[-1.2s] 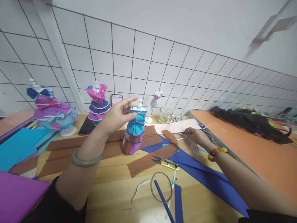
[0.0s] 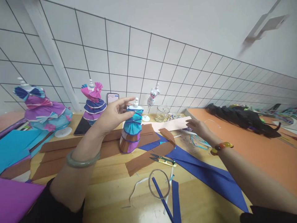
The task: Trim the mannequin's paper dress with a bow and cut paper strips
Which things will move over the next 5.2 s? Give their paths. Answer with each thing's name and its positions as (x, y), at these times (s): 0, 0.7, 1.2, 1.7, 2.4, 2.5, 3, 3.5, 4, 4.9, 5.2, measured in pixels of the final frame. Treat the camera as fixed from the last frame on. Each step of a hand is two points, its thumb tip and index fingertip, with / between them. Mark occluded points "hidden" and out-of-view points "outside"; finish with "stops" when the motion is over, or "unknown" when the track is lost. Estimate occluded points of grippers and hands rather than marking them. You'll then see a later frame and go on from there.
right hand: (187, 125)/(186, 123) (152, 129)/(151, 129) (143, 120)/(141, 118) (145, 119)/(143, 119) (140, 121)/(139, 120) (140, 122)/(138, 120) (139, 118)/(135, 117) (138, 116)/(139, 113) (138, 117)/(137, 115) (139, 118)/(136, 111) (139, 117)/(136, 112)

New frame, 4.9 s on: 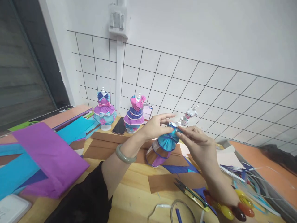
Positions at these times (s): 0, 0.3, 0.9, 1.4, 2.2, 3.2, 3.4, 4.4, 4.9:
mini mannequin in teal and brown paper dress: (166, 143) (166, 143) (166, 143) (165, 142) (165, 143) (165, 143) (165, 143) (168, 141) (169, 128)
left hand: (173, 131)/(176, 115) (174, 131)/(177, 116) (174, 130)/(176, 115) (174, 129)/(174, 112) (178, 128)/(174, 111) (169, 113)/(173, 115) (172, 116)/(175, 117) (171, 115)/(170, 111) (151, 97)/(154, 96)
right hand: (179, 135)/(177, 127) (179, 134)/(176, 128) (181, 134)/(181, 127) (182, 130)/(180, 123) (190, 137)/(185, 131) (198, 169)/(191, 158) (195, 143)/(191, 136) (182, 114)/(180, 115) (183, 103)/(181, 104)

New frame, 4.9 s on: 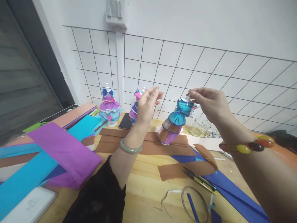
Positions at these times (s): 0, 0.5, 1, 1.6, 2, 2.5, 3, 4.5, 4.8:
mini mannequin in teal and brown paper dress: (177, 120) (166, 108) (169, 108) stops
yellow and black thread snips: (201, 181) (201, 181) (201, 181) (201, 181) (201, 181) (201, 181) (201, 181) (195, 173) (195, 173)
left hand: (158, 88)/(160, 88) (153, 87)/(151, 82) (156, 90)/(154, 85) (156, 91)/(154, 86) (155, 90)/(152, 84) (166, 93)/(166, 91) (196, 132)/(185, 138) (184, 170)/(179, 163) (181, 169)/(180, 164)
right hand: (190, 92)/(188, 94) (175, 88)/(174, 88) (176, 89)/(175, 91) (177, 90)/(176, 87) (183, 86)/(183, 84) (222, 159)/(215, 148) outside/(214, 214) (208, 186)/(199, 179) (218, 192)/(203, 179)

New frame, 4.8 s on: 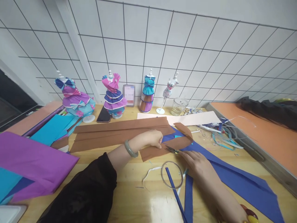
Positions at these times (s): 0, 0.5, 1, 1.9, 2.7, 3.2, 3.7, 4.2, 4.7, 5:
narrow brown paper strip: (170, 145) (169, 146) (173, 141) (184, 147) (184, 144) (172, 146) (158, 155) (195, 154) stops
wide folded brown paper sheet: (122, 133) (122, 133) (122, 133) (122, 133) (122, 133) (122, 133) (123, 131) (127, 132) (149, 149) (137, 142)
yellow and black thread snips: (173, 150) (178, 156) (178, 157) (190, 162) stops
left hand: (161, 149)/(159, 146) (162, 146)/(160, 142) (170, 139)/(165, 139) (171, 152)/(173, 147) (164, 148)/(169, 144) (149, 146)/(154, 144) (145, 126)/(145, 119) (144, 124)/(142, 124) (158, 145)/(162, 144) (149, 136)/(148, 134)
right hand: (191, 161)/(179, 153) (187, 160)/(178, 155) (186, 157)/(180, 157) (213, 144)/(205, 137) (212, 144)/(206, 137) (214, 144)/(212, 139) (195, 149)/(192, 143) (200, 149)/(198, 141) (190, 157)/(200, 136) (187, 156)/(183, 148)

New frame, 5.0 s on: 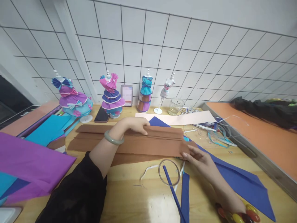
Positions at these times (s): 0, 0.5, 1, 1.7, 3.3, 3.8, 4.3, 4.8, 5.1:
wide folded brown paper sheet: (135, 141) (134, 147) (135, 151) (66, 142) stops
wide folded dark blue paper sheet: (218, 167) (207, 162) (204, 145) (215, 140) (209, 195) (147, 170) (134, 149) (135, 148) (138, 149)
small teal paper scrap: (186, 139) (186, 139) (181, 135) (187, 132) (143, 122) stops
left hand: (146, 135)/(146, 134) (155, 148)/(156, 140) (160, 154)/(155, 147) (178, 138)/(179, 123) (161, 164)/(168, 160) (105, 140)/(110, 138) (112, 129)/(113, 122) (134, 156)/(141, 150) (137, 158)/(141, 160)
right hand: (184, 153)/(179, 146) (206, 154)/(205, 151) (212, 148)/(210, 145) (238, 142)/(235, 136) unknown

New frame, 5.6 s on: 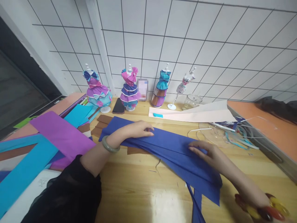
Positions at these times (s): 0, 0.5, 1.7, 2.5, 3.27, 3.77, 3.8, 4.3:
wide folded dark blue paper sheet: (165, 149) (164, 145) (158, 147) (159, 139) (156, 136) stops
left hand: (153, 135)/(154, 132) (143, 130)/(145, 126) (145, 144)/(144, 139) (143, 126)/(141, 125) (155, 152)/(155, 145) (154, 138)/(152, 140) (154, 138)/(153, 140) (153, 137)/(156, 136)
right hand: (192, 150)/(187, 149) (188, 142)/(183, 137) (192, 151)/(189, 148) (185, 132)/(184, 133) (197, 156)/(192, 151) (196, 157)/(192, 152) (193, 160)/(188, 155) (176, 172)/(177, 176)

